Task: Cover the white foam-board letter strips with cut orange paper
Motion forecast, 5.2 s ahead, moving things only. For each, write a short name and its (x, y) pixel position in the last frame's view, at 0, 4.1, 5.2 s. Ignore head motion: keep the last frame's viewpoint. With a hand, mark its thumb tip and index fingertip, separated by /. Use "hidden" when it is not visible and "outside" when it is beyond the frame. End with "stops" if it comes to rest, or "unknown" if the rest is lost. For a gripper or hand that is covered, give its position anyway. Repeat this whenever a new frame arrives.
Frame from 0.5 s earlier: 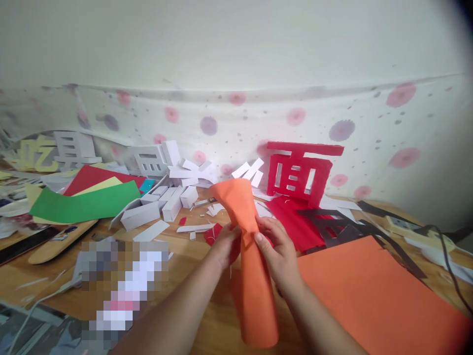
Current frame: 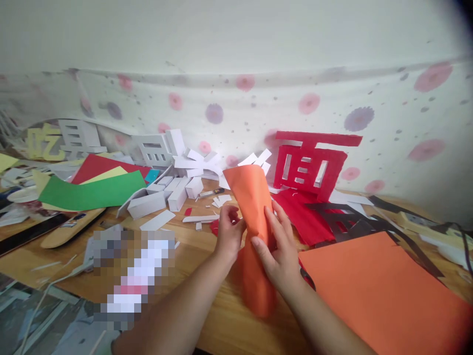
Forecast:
orange paper sheet: (255, 237) (244, 293) (270, 241)
curved white foam-board strip: hidden (256, 208) (291, 198)
right hand: (254, 238)/(265, 208) (256, 253)/(253, 232) unknown

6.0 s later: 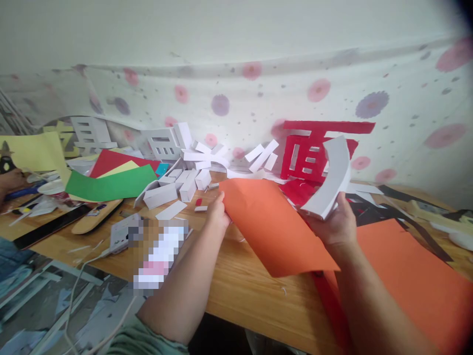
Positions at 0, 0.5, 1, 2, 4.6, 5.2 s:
orange paper sheet: (273, 227) (275, 227) (271, 223) (262, 215) (291, 239) (291, 239)
curved white foam-board strip: (317, 185) (325, 188) (331, 185) (342, 183) (333, 233) (324, 242)
left hand: (225, 190)/(227, 190) (242, 200)/(238, 191) unknown

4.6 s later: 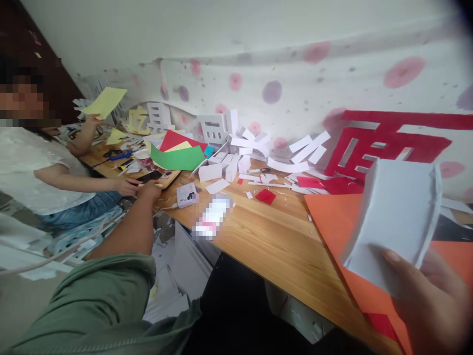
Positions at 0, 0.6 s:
curved white foam-board strip: (395, 222) (377, 233)
left hand: (163, 175)/(159, 174) (248, 227)/(271, 222)
right hand: (377, 247)/(374, 239) (372, 258)/(370, 245)

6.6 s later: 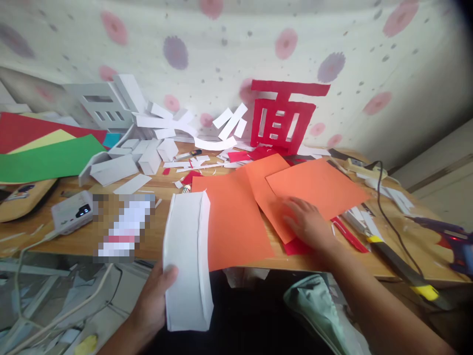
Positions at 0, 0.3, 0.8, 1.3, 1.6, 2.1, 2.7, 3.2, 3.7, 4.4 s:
curved white foam-board strip: hidden (193, 243) (227, 210) (218, 218) (227, 222) stops
cream multicolor pen: (186, 188) (185, 192) (183, 198) (188, 184) (256, 174) (247, 190) (243, 193) (240, 194) (255, 186) (239, 194)
right hand: (286, 217)/(282, 207) (267, 226)/(265, 211) (236, 217)/(230, 203) (215, 212)/(218, 197) (242, 166)/(242, 171) (240, 188)/(239, 188) (235, 191)/(233, 190) (233, 192)/(231, 192) (253, 177)/(255, 184) (231, 191)/(231, 194)

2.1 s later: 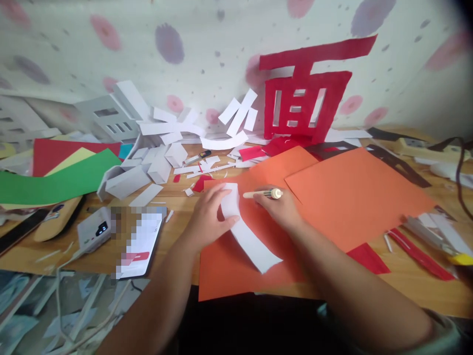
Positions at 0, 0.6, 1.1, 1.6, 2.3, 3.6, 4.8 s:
cream multicolor pen: (264, 194) (259, 198) (256, 199) (273, 189) (254, 199) (303, 243) (274, 320)
right hand: (255, 195)/(254, 195) (249, 199)/(247, 197) (247, 200)/(245, 198) (270, 180)/(274, 188) (245, 199)/(245, 202) (288, 255)/(287, 258) (264, 308)/(271, 316)

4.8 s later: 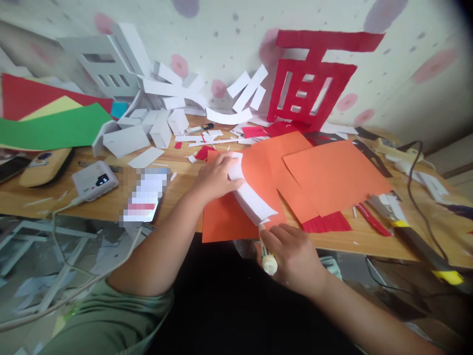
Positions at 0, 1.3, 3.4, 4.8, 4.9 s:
curved white foam-board strip: (248, 193) (238, 173) (247, 195) hidden hidden
cream multicolor pen: (267, 254) (228, 213) (258, 168) (213, 169) (212, 170)
left hand: (241, 180)/(238, 160) (243, 182)/(238, 160) (234, 167)/(231, 169) (266, 222)/(268, 212) (266, 224)/(268, 213)
right hand: (262, 243)/(266, 250) (234, 219)/(244, 222) (251, 167)/(253, 173) (214, 181)/(220, 176) (214, 181)/(219, 176)

